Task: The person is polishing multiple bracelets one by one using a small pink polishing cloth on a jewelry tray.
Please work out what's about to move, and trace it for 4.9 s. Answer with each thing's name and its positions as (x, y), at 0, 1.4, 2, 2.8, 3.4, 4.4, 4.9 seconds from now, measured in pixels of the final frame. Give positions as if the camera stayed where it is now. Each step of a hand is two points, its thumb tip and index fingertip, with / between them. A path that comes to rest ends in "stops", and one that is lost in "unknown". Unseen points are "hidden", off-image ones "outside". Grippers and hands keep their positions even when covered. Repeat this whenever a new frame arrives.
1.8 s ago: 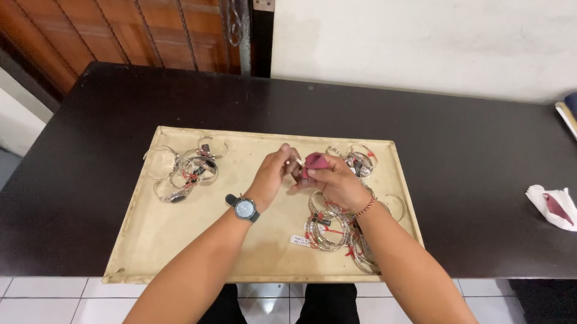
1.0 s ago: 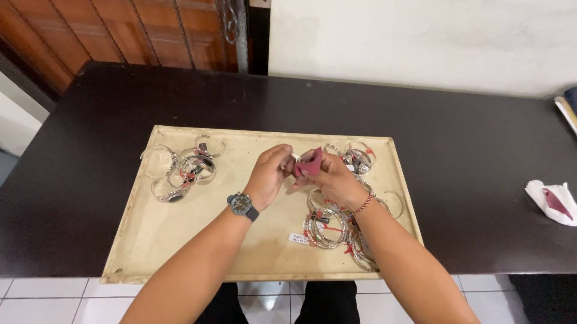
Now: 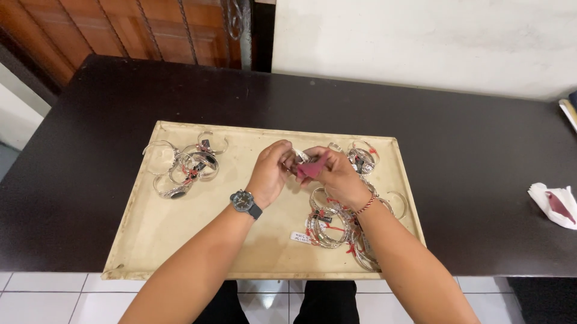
small pink polishing cloth: (312, 168) (300, 151) (295, 164) (292, 158) (298, 155) (299, 157) (298, 161)
left hand: (291, 143)/(286, 155) (302, 149)/(289, 157) (289, 139)/(294, 152) (278, 135)/(289, 150) (290, 137)/(290, 154) (293, 140)/(287, 155) (282, 135)/(287, 152)
right hand: (305, 166)/(301, 161) (308, 158)/(309, 152) (300, 164)/(301, 171) (301, 163)/(302, 169) (300, 165)/(302, 170) (303, 160)/(318, 149) (301, 165)/(295, 166)

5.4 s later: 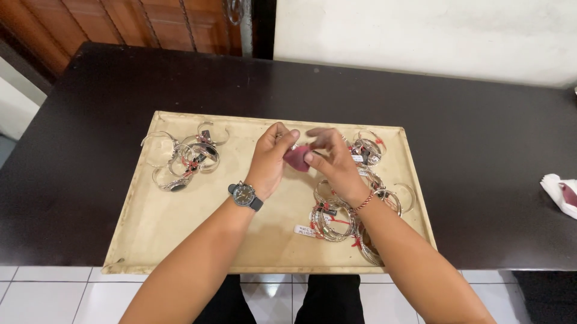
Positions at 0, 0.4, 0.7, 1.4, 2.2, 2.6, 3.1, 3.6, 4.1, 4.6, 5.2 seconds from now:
small pink polishing cloth: (298, 157) (306, 158) (301, 163) (302, 161) (301, 160) (299, 162) (301, 162) (315, 155) stops
silver cuff bracelet: (294, 146) (310, 140) (295, 147) (293, 149) (293, 147) (294, 148) (296, 149) (303, 148) stops
left hand: (296, 132)/(289, 142) (305, 137)/(300, 151) (289, 129)/(294, 142) (286, 129)/(288, 141) (285, 126)/(284, 141) (282, 124)/(282, 139) (289, 130)/(297, 145) (294, 131)/(297, 152) (306, 141)/(311, 150) (306, 141)/(309, 151) (297, 132)/(302, 147)
right hand: (307, 155)/(314, 143) (309, 150)/(307, 158) (303, 157)/(304, 164) (302, 158)/(303, 164) (302, 161)/(303, 165) (301, 162)/(303, 165) (304, 156)/(304, 161) (316, 146)/(314, 150) (313, 148)/(316, 160) (314, 148)/(319, 154) (315, 151)/(314, 150)

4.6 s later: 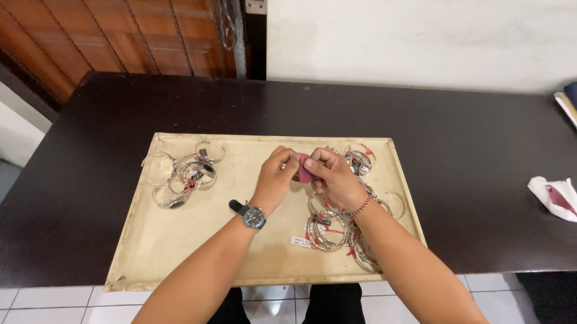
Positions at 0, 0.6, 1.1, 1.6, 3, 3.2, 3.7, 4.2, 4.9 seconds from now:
left hand: (297, 155)/(300, 165) (288, 147)/(293, 161) (286, 149)/(291, 167) (282, 144)/(292, 154) (289, 144)/(292, 158) (293, 147)/(295, 159) (290, 146)/(293, 159) (289, 145)/(294, 161) (281, 140)/(291, 155)
right hand: (305, 161)/(310, 166) (306, 164)/(305, 163) (298, 171)/(298, 170) (300, 168)/(294, 174) (299, 172)/(303, 163) (301, 167)/(305, 169) (299, 169)/(303, 170) (306, 160)/(307, 170) (300, 167)/(298, 166)

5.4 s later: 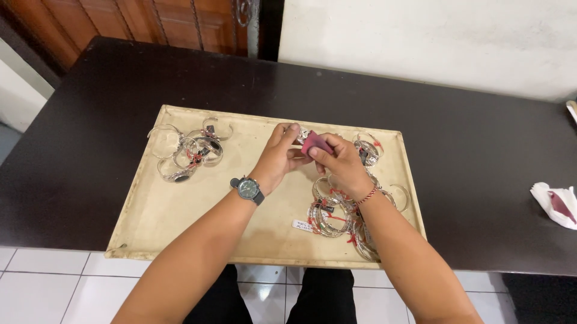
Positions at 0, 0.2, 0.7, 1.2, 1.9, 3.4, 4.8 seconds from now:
silver cuff bracelet: (302, 138) (304, 149) (303, 149) (301, 151) (308, 147) (306, 148) (300, 141)
left hand: (296, 125)/(298, 129) (305, 131)/(307, 135) (304, 131)/(310, 141) (302, 128)/(309, 143) (304, 130)/(310, 145) (302, 134)/(305, 145) (299, 126)/(291, 146)

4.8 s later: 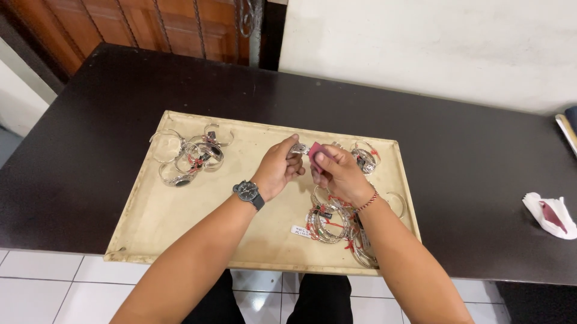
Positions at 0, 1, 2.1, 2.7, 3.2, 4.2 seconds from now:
small pink polishing cloth: (317, 154) (313, 160) (319, 160) (319, 159) (314, 156) (311, 172)
silver cuff bracelet: (300, 149) (299, 157) (303, 166) (297, 160) (293, 154) hidden
left hand: (299, 135)/(292, 154) (298, 142)/(304, 154) (305, 142)/(303, 167) (305, 143)/(305, 167) (307, 149)/(299, 162) (307, 146)/(304, 166)
right hand: (317, 156)/(318, 163) (308, 164)/(311, 167) (306, 163)/(305, 164) (308, 164)/(309, 168) (307, 167)/(305, 162) (310, 159)/(310, 171)

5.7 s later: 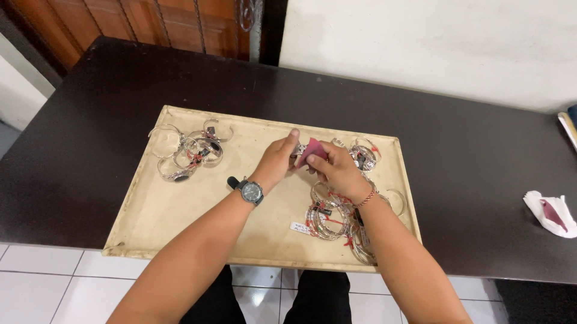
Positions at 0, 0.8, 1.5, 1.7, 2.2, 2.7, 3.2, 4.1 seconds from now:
silver cuff bracelet: (298, 150) (297, 146) (302, 140) (305, 155) (305, 155) (304, 153) (299, 138) (299, 138)
left hand: (297, 131)/(301, 157) (292, 129)/(299, 148) (295, 130)/(302, 139) (303, 135)/(311, 148) (304, 136)/(312, 147) (302, 135)/(310, 146) (304, 134)/(309, 145) (298, 134)/(303, 151)
right hand: (309, 158)/(306, 159) (316, 148)/(312, 150) (309, 160)/(312, 162) (322, 144)/(318, 156) (322, 142)/(316, 153) (321, 142)/(317, 155) (311, 151)/(314, 153) (315, 149)/(317, 150)

